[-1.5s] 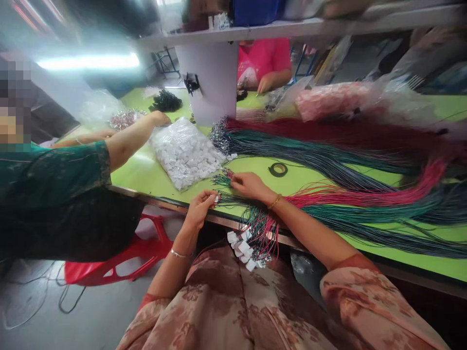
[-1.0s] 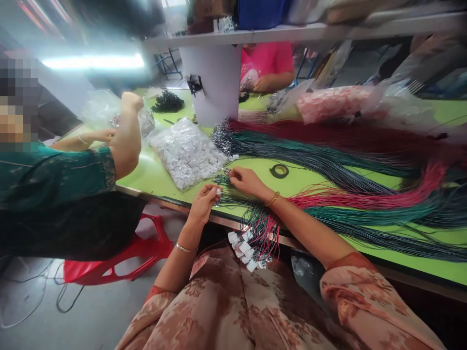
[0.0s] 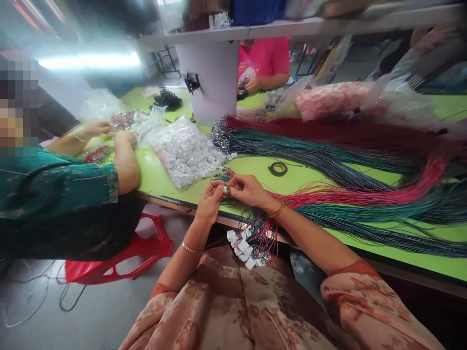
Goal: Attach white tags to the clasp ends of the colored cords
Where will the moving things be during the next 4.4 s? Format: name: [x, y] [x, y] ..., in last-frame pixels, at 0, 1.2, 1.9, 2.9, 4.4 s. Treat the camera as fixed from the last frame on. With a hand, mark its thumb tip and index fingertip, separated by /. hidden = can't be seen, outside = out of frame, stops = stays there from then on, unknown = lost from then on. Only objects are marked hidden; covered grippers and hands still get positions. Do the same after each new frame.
black tape roll: [278, 168] [278, 168] [278, 168] [275, 166] [238, 175]
left hand: [224, 186]/[222, 186] [225, 182]/[223, 183] [229, 183]/[228, 184] [234, 192]/[226, 191] [237, 191]/[234, 193]
right hand: [230, 191]/[230, 192] [235, 174]/[236, 176] [236, 186]/[240, 191] [272, 170]/[276, 172] [236, 180]/[244, 169]

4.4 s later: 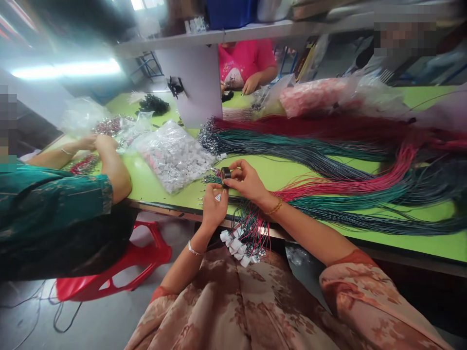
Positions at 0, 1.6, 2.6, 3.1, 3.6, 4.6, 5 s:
black tape roll: [226, 176] hidden [271, 165] stops
small white plastic tag: hidden hidden hidden hidden [209, 186] [216, 189] [215, 194]
left hand: [227, 192]/[225, 194] [231, 188]/[228, 196] [230, 205]/[230, 198] [200, 174]/[204, 170] [208, 180]/[206, 183] [217, 185]/[215, 188] [217, 192]/[214, 192]
right hand: [225, 181]/[232, 170] [235, 192]/[232, 189] [228, 194]/[230, 193] [230, 190]/[231, 193] [217, 190]/[219, 191] [224, 187]/[225, 190] [232, 177]/[232, 178]

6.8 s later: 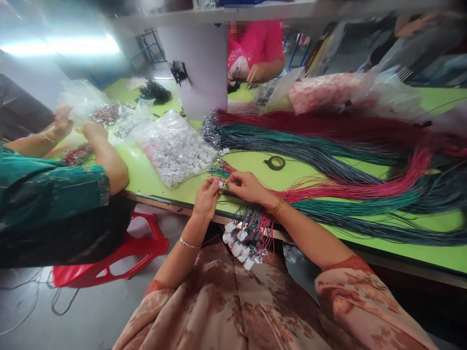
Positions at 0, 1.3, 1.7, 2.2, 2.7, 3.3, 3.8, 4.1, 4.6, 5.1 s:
right hand: [229, 187]/[229, 190] [217, 164]/[219, 167] [232, 185]/[238, 189] [234, 186]/[238, 191] [234, 183]/[239, 189] [231, 185]/[237, 190] [231, 184]/[231, 186] [232, 183]/[234, 186] stops

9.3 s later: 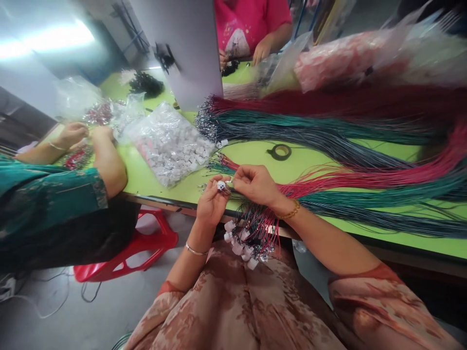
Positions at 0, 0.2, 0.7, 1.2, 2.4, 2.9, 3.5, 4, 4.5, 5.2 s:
small white plastic tag: [221, 186] [220, 186] [221, 187] [222, 189] [220, 189] [219, 188] [220, 190] [215, 187] [217, 189] [212, 195]
left hand: [220, 183]/[218, 179] [219, 184]/[217, 180] [217, 182]/[217, 182] [221, 182]/[222, 185] [216, 183]/[218, 187] [216, 183]/[216, 185] [218, 184]/[221, 189] [212, 183]/[213, 182] [215, 183]/[215, 184] [221, 197]/[220, 190]
right hand: [232, 184]/[237, 186] [231, 187]/[236, 190] [230, 190]/[234, 192] [233, 186]/[236, 188] [226, 190]/[230, 192] [225, 187]/[228, 192] [224, 189]/[227, 195] [226, 186]/[230, 191] [227, 189]/[231, 193] [225, 194]/[230, 198]

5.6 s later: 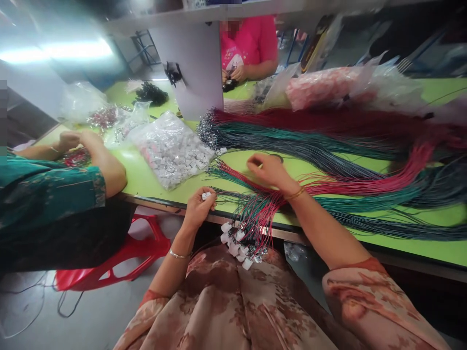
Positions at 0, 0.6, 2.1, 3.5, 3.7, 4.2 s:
black tape roll: [276, 159] [220, 191] [221, 190] [229, 195] [229, 218] hidden
small white plastic tag: [206, 195] [207, 192] [210, 196] [215, 201] [214, 204] [217, 203]
left hand: [218, 194]/[215, 195] [219, 190]/[214, 191] [220, 193]/[215, 193] [221, 199]/[222, 203] [223, 204]/[223, 209] [228, 200]/[225, 209]
right hand: [248, 169]/[247, 171] [222, 197]/[231, 202] [224, 194]/[234, 183] [232, 186]/[238, 185] [230, 201]/[232, 213] [229, 206]/[236, 216]

